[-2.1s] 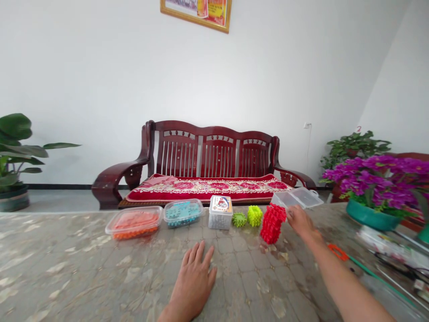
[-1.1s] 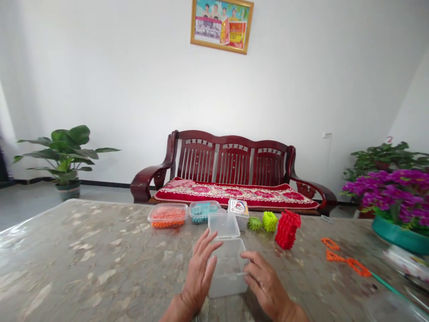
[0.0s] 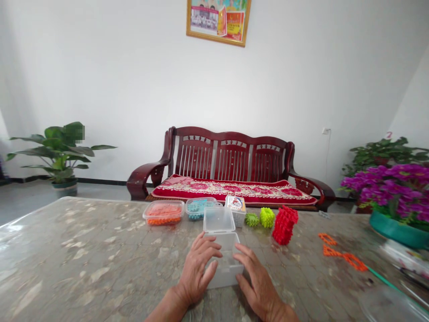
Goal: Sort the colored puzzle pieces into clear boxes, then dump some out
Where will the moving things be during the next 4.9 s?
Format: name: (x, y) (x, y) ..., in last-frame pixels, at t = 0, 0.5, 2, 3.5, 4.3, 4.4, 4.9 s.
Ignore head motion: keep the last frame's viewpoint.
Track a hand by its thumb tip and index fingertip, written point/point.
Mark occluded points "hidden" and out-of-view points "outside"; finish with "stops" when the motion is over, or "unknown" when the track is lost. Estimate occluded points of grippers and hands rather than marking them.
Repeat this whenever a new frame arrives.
left hand: (216, 262)/(222, 259) (216, 261)/(223, 259) (218, 260)/(226, 256) (216, 256)/(222, 242) (214, 253)/(218, 233) stops
right hand: (240, 276)/(233, 259) (240, 274)/(233, 257) (240, 271)/(233, 254) (251, 259)/(244, 243) (301, 226)/(295, 207) (299, 226)/(290, 207) (298, 221)/(288, 210)

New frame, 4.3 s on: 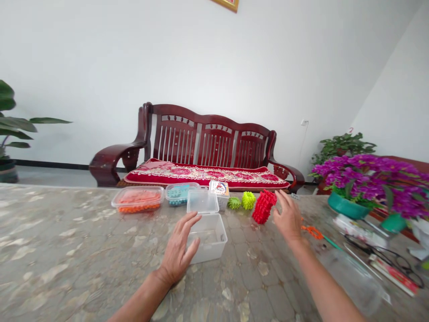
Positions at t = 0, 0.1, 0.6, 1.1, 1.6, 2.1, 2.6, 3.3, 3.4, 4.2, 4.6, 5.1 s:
triangular red puzzle piece: (268, 196) (268, 196) (266, 197) (241, 228) (235, 243) (238, 249) stops
red lattice square puzzle piece: hidden hidden hidden hidden hidden hidden hidden (265, 199) (266, 199) (209, 229) (200, 242) (200, 242)
left hand: (196, 238)/(201, 218) (196, 238)/(201, 220) (197, 238)/(202, 221) (197, 238)/(202, 221) (197, 238)/(201, 220) (195, 236)/(199, 217) (192, 229)/(193, 212) (192, 228)/(196, 214) (193, 229)/(197, 215) (192, 230)/(193, 211) (192, 230)/(192, 210) (191, 230)/(200, 215)
right hand: (278, 207)/(275, 191) (277, 207)/(271, 192) (276, 203)/(268, 194) (256, 236)/(244, 225) (250, 252)/(236, 244) (254, 270)/(235, 249) (270, 227)/(266, 215) (260, 198)/(270, 190) (262, 198)/(270, 191) (209, 240)/(201, 219) (213, 226)/(206, 219) (263, 197)/(270, 190)

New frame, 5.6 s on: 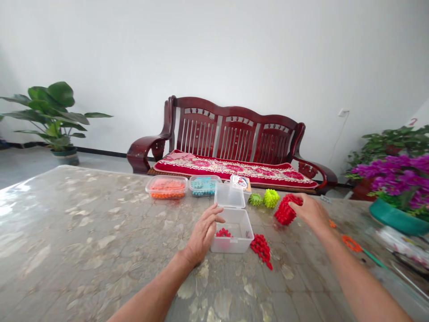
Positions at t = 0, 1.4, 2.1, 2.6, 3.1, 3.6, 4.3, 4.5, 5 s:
red square puzzle piece: (294, 199) (234, 233) (234, 233) (234, 233) (234, 233) (234, 233) (234, 233) (234, 233) hidden
red lattice square puzzle piece: hidden (293, 201) (292, 201) (273, 219) (266, 229) (268, 236) (268, 238) (267, 237) (238, 220)
left hand: (214, 222)/(225, 225) (214, 222)/(225, 224) (214, 222)/(225, 225) (215, 222)/(224, 224) (215, 222)/(225, 224) (214, 223)/(225, 225) (214, 222)/(225, 225) (214, 222)/(225, 225) (214, 223)/(222, 210)
right hand: (292, 201)/(294, 196) (292, 204)/(297, 197) (289, 201)/(290, 198) (273, 224)/(271, 215) (267, 235)/(266, 221) (273, 222)/(270, 212) (270, 246)/(261, 230) (272, 246)/(261, 232) (241, 230)/(233, 210)

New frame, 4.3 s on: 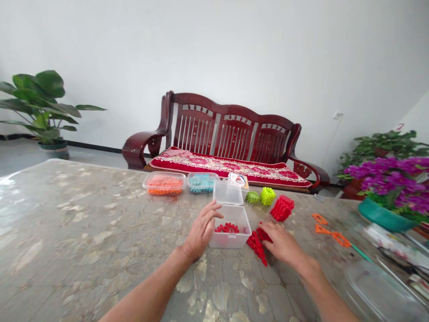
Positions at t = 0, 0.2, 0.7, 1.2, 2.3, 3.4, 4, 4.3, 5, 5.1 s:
stack of red puzzle pieces: (282, 209) (282, 209) (282, 209) (282, 209) (282, 209) (282, 208) (281, 217) (278, 233) (285, 242) (280, 237)
red lattice square puzzle piece: (263, 233) (263, 233) (236, 216) (228, 228) hidden hidden hidden hidden hidden hidden
red square puzzle piece: hidden hidden hidden hidden (242, 215) (233, 226) stops
red toothed square puzzle piece: hidden hidden hidden hidden hidden (285, 201) (282, 207) (272, 216) (266, 217) (266, 217)
left hand: (213, 218)/(223, 221) (213, 218)/(223, 220) (212, 218)/(220, 206) (211, 220)/(219, 204) (212, 219)/(221, 207) stops
right hand: (266, 241)/(257, 226) (267, 241)/(257, 228) (239, 225)/(231, 206) (253, 213)/(247, 206) (242, 220)/(240, 200) (272, 214)/(296, 208) (271, 224)/(279, 218) (268, 239)/(270, 233) (277, 252)/(276, 230) (279, 240)/(279, 224)

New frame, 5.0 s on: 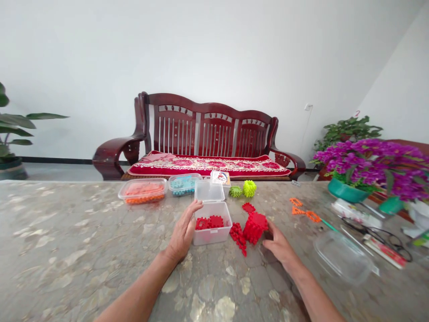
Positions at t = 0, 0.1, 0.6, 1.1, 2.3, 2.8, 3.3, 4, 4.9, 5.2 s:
stack of red puzzle pieces: (255, 228) (247, 222) stops
red toothed square puzzle piece: (249, 208) (249, 208) (247, 207) hidden (217, 212) (212, 222) hidden hidden hidden hidden
red toothed square puzzle piece: hidden hidden hidden hidden hidden (256, 219) (256, 219) (256, 218) (257, 217) (227, 220)
left hand: (194, 218)/(202, 206) (194, 218)/(202, 206) (194, 219)/(202, 208) (194, 218)/(202, 207) (194, 220)/(202, 204) (193, 220)/(203, 206) (191, 222)/(201, 224) (193, 220)/(195, 229) (192, 223)/(196, 232) (193, 223)/(198, 232)
right hand: (259, 238)/(257, 218) (261, 227)/(260, 213) (248, 211)/(245, 206) (266, 210)/(266, 215) (227, 218)/(216, 197) (222, 220)/(216, 218) (211, 241)/(209, 243) (251, 217)/(251, 206) (251, 220)/(254, 205) (222, 227)/(223, 205)

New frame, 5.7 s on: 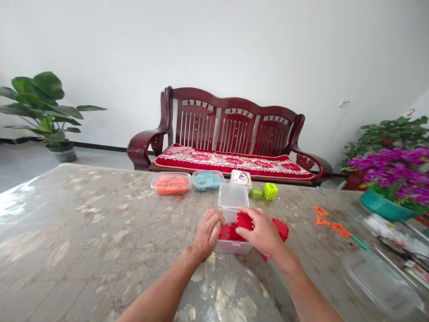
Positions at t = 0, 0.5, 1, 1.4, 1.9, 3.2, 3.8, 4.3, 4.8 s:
red toothed square puzzle piece: (245, 222) (236, 231) hidden hidden hidden hidden hidden hidden hidden
red toothed square puzzle piece: hidden hidden (280, 227) (273, 221) (236, 229) hidden hidden hidden hidden
red square puzzle piece: hidden hidden hidden hidden hidden hidden hidden (279, 227) (234, 224)
left hand: (220, 221)/(224, 229) (219, 222)/(224, 228) (219, 221)/(224, 228) (219, 221)/(225, 228) (219, 221)/(225, 227) (217, 222)/(224, 216) stops
right hand: (240, 228)/(238, 208) (257, 218)/(252, 212) (278, 231)/(276, 212) (271, 227)/(268, 209) (251, 225)/(242, 213) (234, 231)/(226, 212) (269, 219)/(265, 208) (276, 230)/(273, 217) (235, 230)/(224, 216)

